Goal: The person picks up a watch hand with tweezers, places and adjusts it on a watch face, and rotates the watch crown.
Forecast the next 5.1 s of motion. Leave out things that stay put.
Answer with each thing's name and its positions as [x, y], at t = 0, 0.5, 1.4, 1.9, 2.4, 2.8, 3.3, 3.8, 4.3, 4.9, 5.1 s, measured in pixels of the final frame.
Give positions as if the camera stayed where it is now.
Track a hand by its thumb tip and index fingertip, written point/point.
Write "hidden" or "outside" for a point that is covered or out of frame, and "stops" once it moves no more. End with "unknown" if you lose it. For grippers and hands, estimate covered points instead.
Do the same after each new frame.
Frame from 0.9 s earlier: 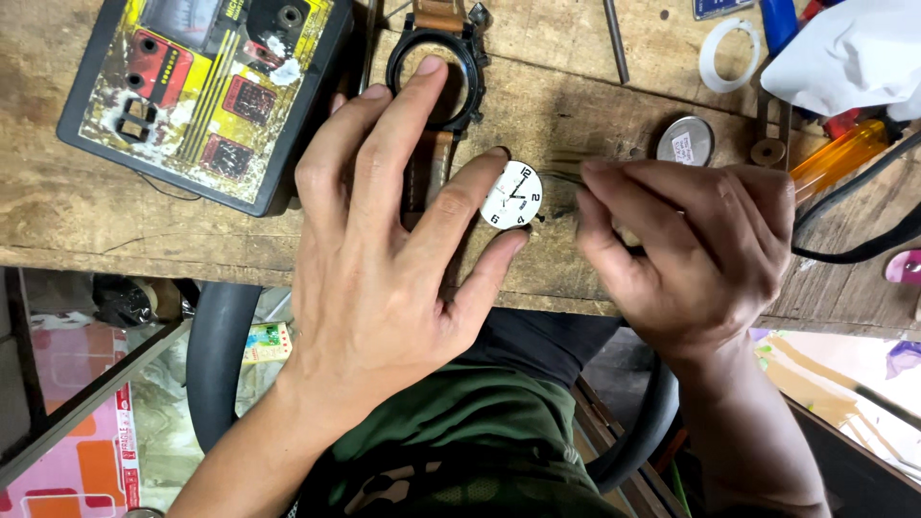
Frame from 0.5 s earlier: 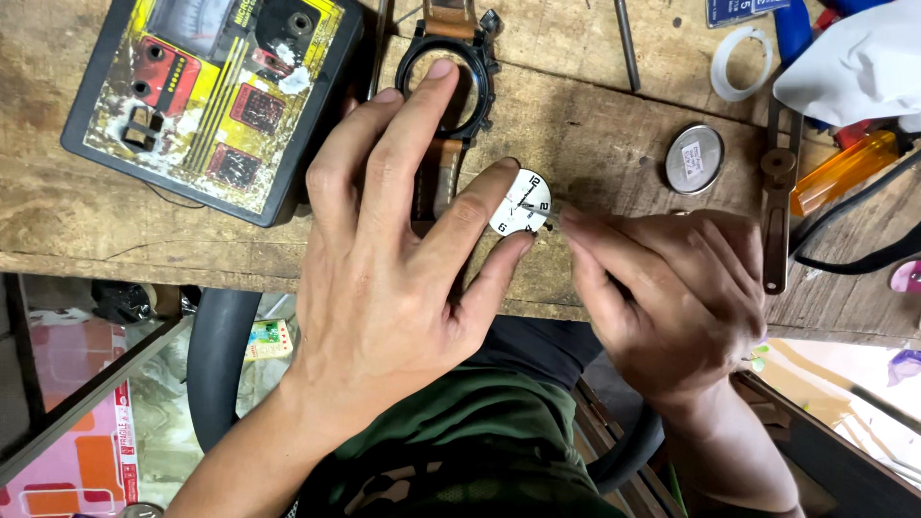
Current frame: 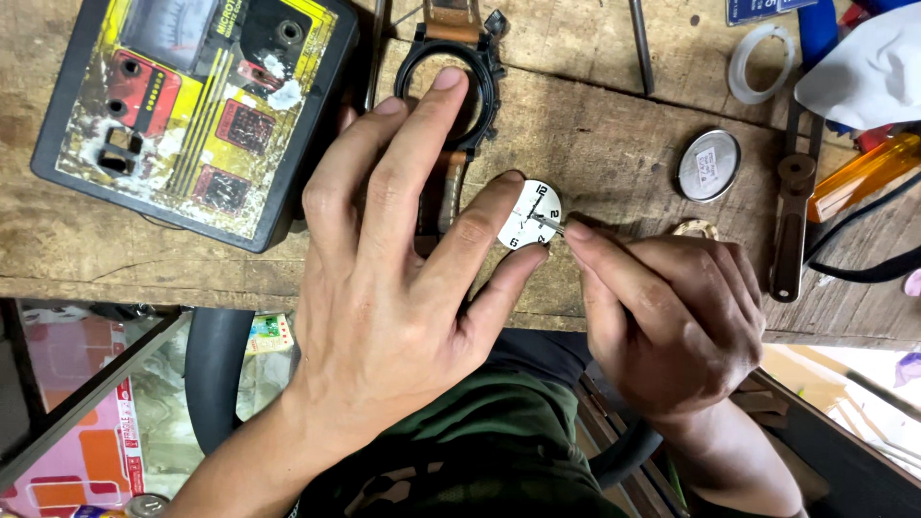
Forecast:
white watch dial: [530, 214] [529, 214] [529, 215] [531, 218] [528, 214] [526, 221] [563, 234] [545, 226] [527, 218] [504, 205] [500, 200]
metal tweezers: [557, 226] [553, 228] [550, 228] [568, 227] [583, 212] [595, 200] [642, 200] [694, 209] [652, 200] [568, 198] [608, 210]
left hand: [539, 233]/[508, 189] [538, 237]/[507, 186] [541, 234]/[510, 188] [547, 242]/[510, 185] [537, 242]/[517, 184] [530, 236]/[519, 189] [530, 241]/[610, 185] [546, 278]/[620, 196] [537, 262]/[536, 176] [505, 237]/[495, 159] [498, 237]/[491, 153]
right hand: [594, 234]/[579, 239] [591, 233]/[569, 241] [579, 237]/[563, 238] [593, 241]/[587, 236] [607, 224]/[605, 219] [619, 210]/[616, 207] [663, 213]/[670, 207] [702, 212]/[719, 207] [662, 208]/[674, 199] [586, 214]/[586, 208] [622, 218]/[635, 209]

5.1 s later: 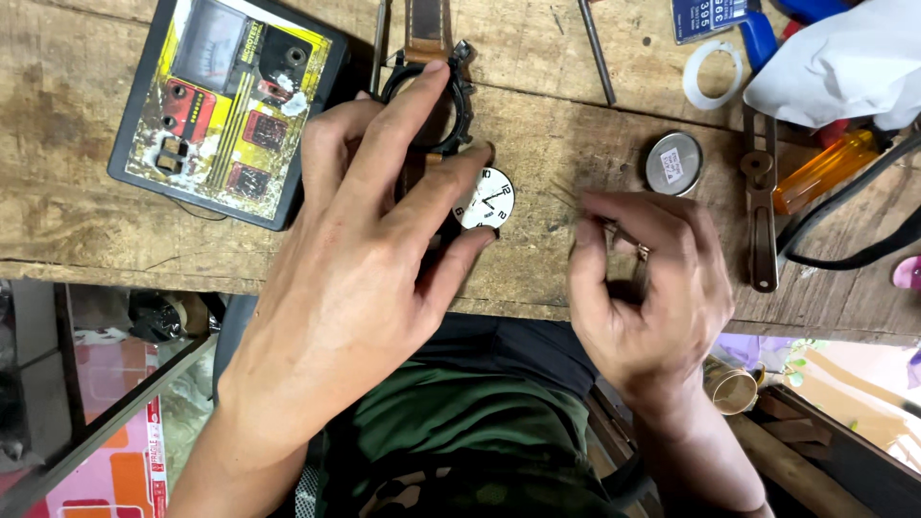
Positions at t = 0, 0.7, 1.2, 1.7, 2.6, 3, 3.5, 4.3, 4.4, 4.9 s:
white watch dial: [484, 199] [595, 254] [621, 283] [602, 179] [585, 183] [584, 225] [565, 231] [621, 321] [607, 313] [608, 328]
metal tweezers: [578, 206] [701, 287] [717, 312] [674, 217] [640, 217] [634, 210] [622, 223] [683, 317] [690, 337] [664, 348]
left hand: [484, 231]/[473, 160] [635, 328]/[563, 243] [651, 343]/[640, 247] [596, 249]/[579, 166] [527, 217]/[530, 168] [577, 250]/[582, 174] [572, 256]/[572, 188] [625, 402]/[620, 241] [606, 386]/[609, 234] [606, 409]/[598, 254]
right hand: [592, 212]/[600, 203] [631, 282]/[654, 270] [656, 301]/[691, 296] [632, 210]/[663, 209] [607, 212]/[637, 211] [615, 235]/[614, 241] [603, 242]/[602, 236] [726, 341]/[700, 302] [720, 340]/[717, 309] [689, 345]/[714, 344]

